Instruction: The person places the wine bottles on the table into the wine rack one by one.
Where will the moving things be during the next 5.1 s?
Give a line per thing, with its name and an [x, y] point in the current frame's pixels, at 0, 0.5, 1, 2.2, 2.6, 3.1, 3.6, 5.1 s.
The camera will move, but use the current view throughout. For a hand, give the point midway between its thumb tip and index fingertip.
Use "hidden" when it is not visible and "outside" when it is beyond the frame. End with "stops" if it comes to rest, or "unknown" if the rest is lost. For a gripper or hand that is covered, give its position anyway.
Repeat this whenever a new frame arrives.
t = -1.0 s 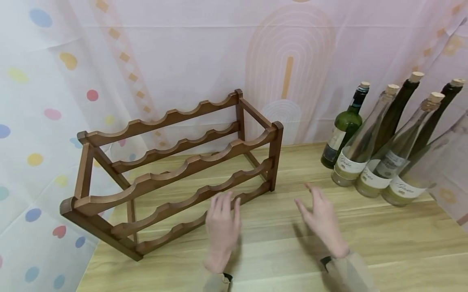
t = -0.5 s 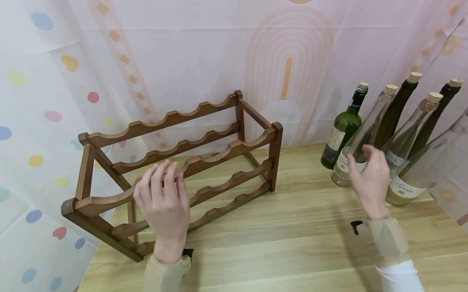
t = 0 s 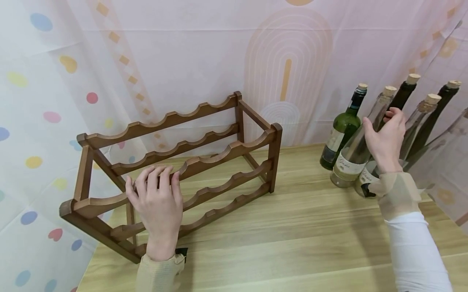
clear wine bottle with white label: [358, 148] [358, 148] [355, 151] [337, 165] [327, 176] [320, 187] [316, 195] [294, 198]
left hand: [164, 169] [164, 172] [164, 172] [183, 171] [234, 177] [274, 198] [279, 205] [257, 201]
right hand: [365, 113] [355, 114] [356, 119] [362, 133] [359, 144] [352, 158] [350, 169] [322, 198]

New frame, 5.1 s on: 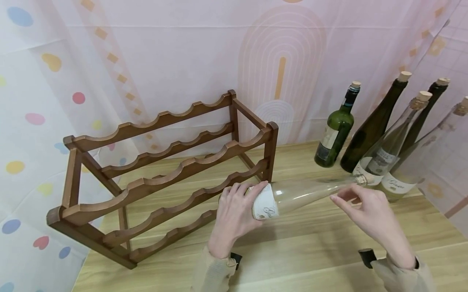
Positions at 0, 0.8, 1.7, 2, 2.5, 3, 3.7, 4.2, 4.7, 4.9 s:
clear wine bottle with white label: [292, 197] [291, 204] [297, 209] [298, 211] [298, 207] [288, 201] [269, 192] [259, 184] [246, 180] [244, 179]
left hand: [254, 201] [257, 204] [247, 188] [199, 169] [188, 164] stops
right hand: [320, 196] [311, 209] [318, 221] [320, 223] [319, 223] [308, 222] [284, 217] [268, 212] [254, 207] [250, 206]

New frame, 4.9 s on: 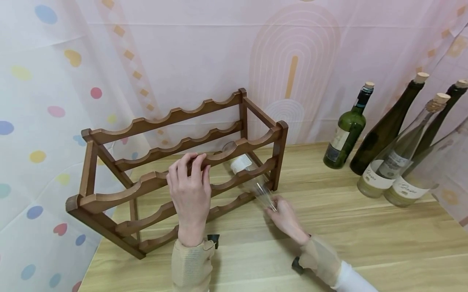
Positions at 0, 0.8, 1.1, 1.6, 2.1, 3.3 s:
right hand: [257, 204] [249, 198] [250, 200] [254, 202] stops

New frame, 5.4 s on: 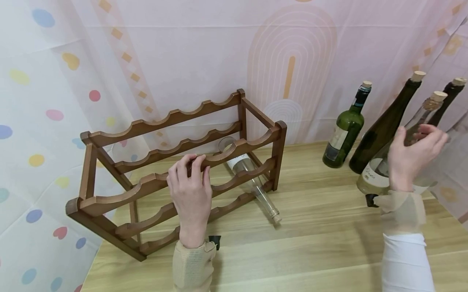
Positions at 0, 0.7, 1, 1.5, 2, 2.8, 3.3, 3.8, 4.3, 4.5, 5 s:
clear wine bottle with white label: [388, 161] [393, 156] [389, 157] [384, 158] [375, 158] [332, 181] [316, 187] [303, 188] [283, 183] [278, 185] [278, 194]
right hand: [395, 126] [397, 117] [395, 120] [398, 125] [401, 133] [371, 159] [350, 161] [338, 160] [307, 174] [304, 186] [307, 190]

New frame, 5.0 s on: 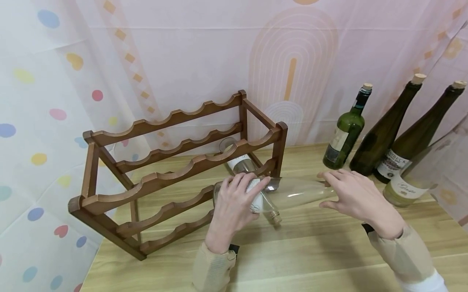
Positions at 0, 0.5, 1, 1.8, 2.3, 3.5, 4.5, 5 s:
clear wine bottle with white label: [278, 194] [277, 198] [279, 205] [278, 215] [274, 218] [248, 207] [230, 190] [224, 188]
left hand: [253, 193] [254, 197] [260, 205] [195, 164] [189, 165] stops
right hand: [307, 191] [315, 200] [314, 210] [315, 226] [309, 234] [270, 238] [239, 220] [228, 219]

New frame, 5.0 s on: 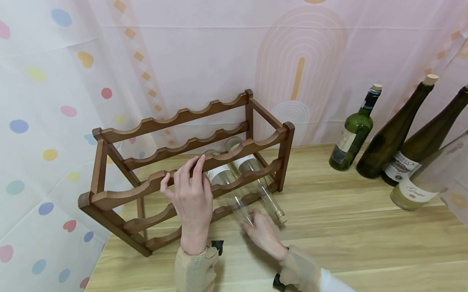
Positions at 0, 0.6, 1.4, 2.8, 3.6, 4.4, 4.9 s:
right hand: [233, 218] [227, 212] [231, 219] [234, 220] [234, 220] [275, 181] [373, 144]

